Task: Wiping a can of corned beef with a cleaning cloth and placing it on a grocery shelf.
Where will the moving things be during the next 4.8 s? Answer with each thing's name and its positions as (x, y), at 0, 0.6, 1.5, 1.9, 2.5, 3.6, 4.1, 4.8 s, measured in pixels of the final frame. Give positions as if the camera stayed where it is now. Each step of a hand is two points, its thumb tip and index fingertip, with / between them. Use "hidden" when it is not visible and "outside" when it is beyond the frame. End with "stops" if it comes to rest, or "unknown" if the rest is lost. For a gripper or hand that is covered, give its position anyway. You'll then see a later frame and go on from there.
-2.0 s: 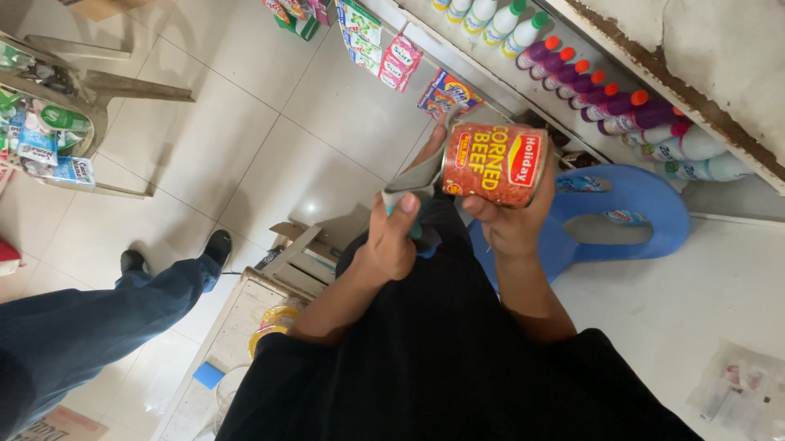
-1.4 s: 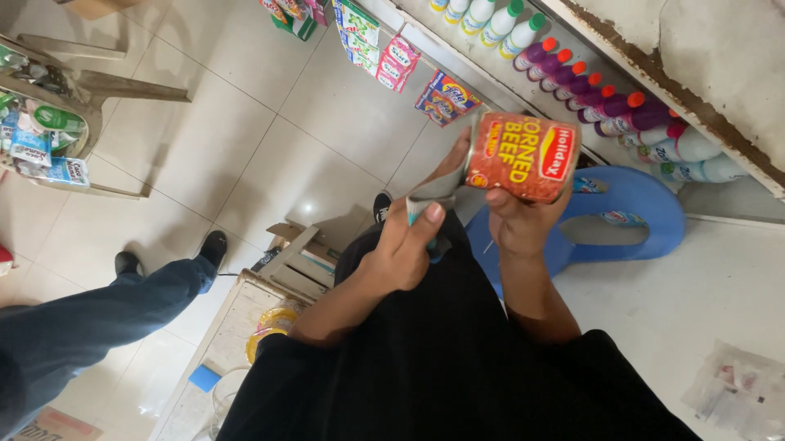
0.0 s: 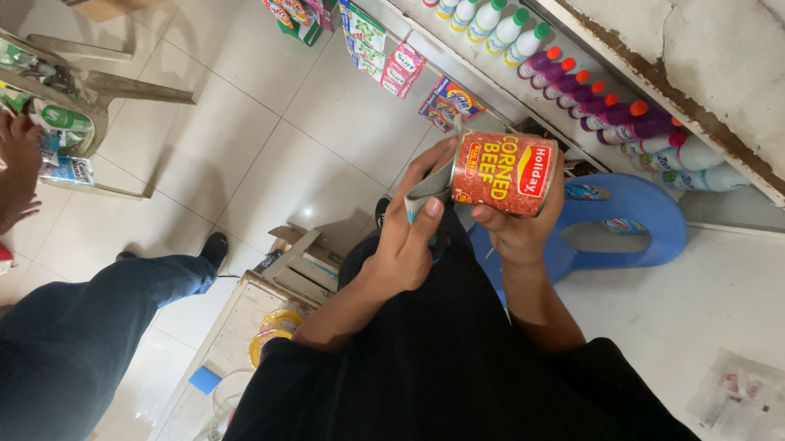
left hand: (437, 202)/(454, 146) (431, 195)/(458, 152) (426, 192)/(451, 147) (433, 200)/(460, 158) (433, 205)/(458, 159) (420, 208)/(447, 153) (427, 204)/(453, 151) (442, 206)/(464, 157)
right hand: (476, 205)/(537, 138) (476, 204)/(533, 139) (472, 205)/(528, 141) (476, 206)/(534, 147) (481, 207)/(542, 145) (466, 215)/(521, 155) (463, 210)/(516, 154) (484, 201)/(536, 148)

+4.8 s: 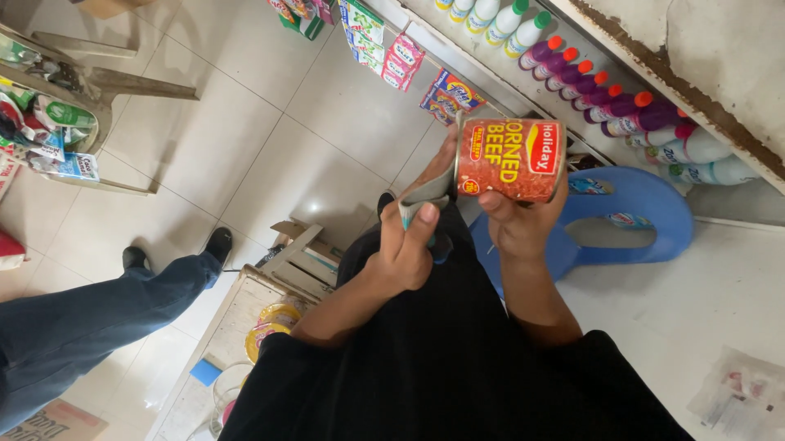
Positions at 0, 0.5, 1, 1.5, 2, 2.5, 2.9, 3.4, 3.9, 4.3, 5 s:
red Holiday corned beef can: (510, 159) (513, 162) (510, 163) (513, 164) (513, 160) (509, 159) (513, 166) (504, 166) (471, 171) (472, 168) (479, 173)
grey and teal cleaning cloth: (428, 196) (430, 195) (427, 197) (428, 195) (430, 193) (426, 198) (426, 204) (435, 187) (416, 176) (419, 174) (447, 187)
left hand: (435, 203)/(457, 152) (434, 200)/(460, 147) (429, 202)/(454, 151) (432, 199)/(456, 149) (437, 195)/(462, 141) (433, 205)/(456, 152) (432, 218)/(455, 158) (447, 201)/(454, 134) (429, 198)/(430, 114) (432, 182)/(451, 124) (456, 203)/(472, 148)
right hand: (482, 197)/(535, 142) (485, 198)/(539, 144) (484, 200)/(537, 144) (488, 202)/(538, 147) (486, 196)/(540, 140) (474, 195)/(537, 139) (478, 204)/(537, 154) (440, 187)/(519, 125) (432, 213)/(485, 143) (430, 207)/(487, 136) (447, 196)/(490, 132)

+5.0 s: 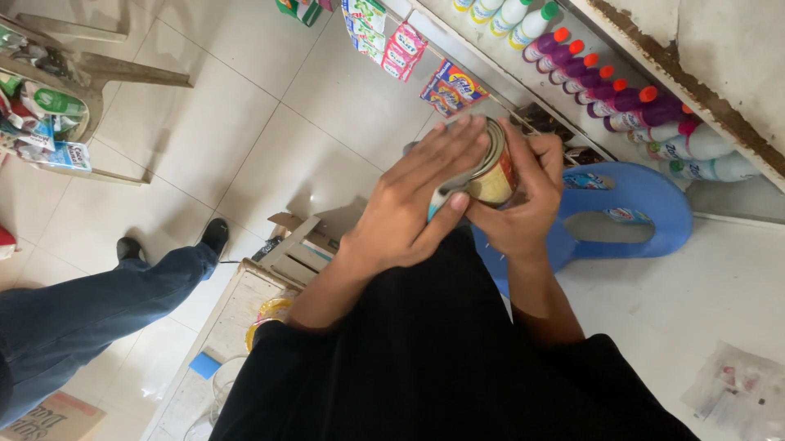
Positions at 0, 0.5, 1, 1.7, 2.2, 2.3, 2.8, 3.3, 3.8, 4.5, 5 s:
red Holiday corned beef can: (488, 165) (511, 144) (500, 144) (492, 146) (496, 149) (492, 163) (493, 154) (474, 150) (570, 107) outside outside
grey and teal cleaning cloth: (456, 181) (464, 181) (448, 178) (446, 182) (445, 180) (435, 166) (432, 162) (422, 165) (454, 160) (428, 168) (437, 160)
left hand: (466, 198)/(484, 141) (468, 210)/(479, 137) (458, 201)/(462, 125) (462, 209)/(456, 130) (462, 207)/(455, 122) (453, 190)/(448, 115) (452, 189)/(476, 162) (443, 185)/(435, 110) (454, 156)/(474, 164) (410, 127)/(439, 135) (425, 117)/(439, 123)
right hand: (454, 189)/(501, 123) (515, 166)/(520, 125) (470, 178)/(505, 124) (456, 191)/(493, 130) (455, 192)/(490, 134) (466, 201)/(497, 141) (489, 186)/(524, 118) (436, 196)/(491, 125) (503, 143)/(613, 92) outside outside

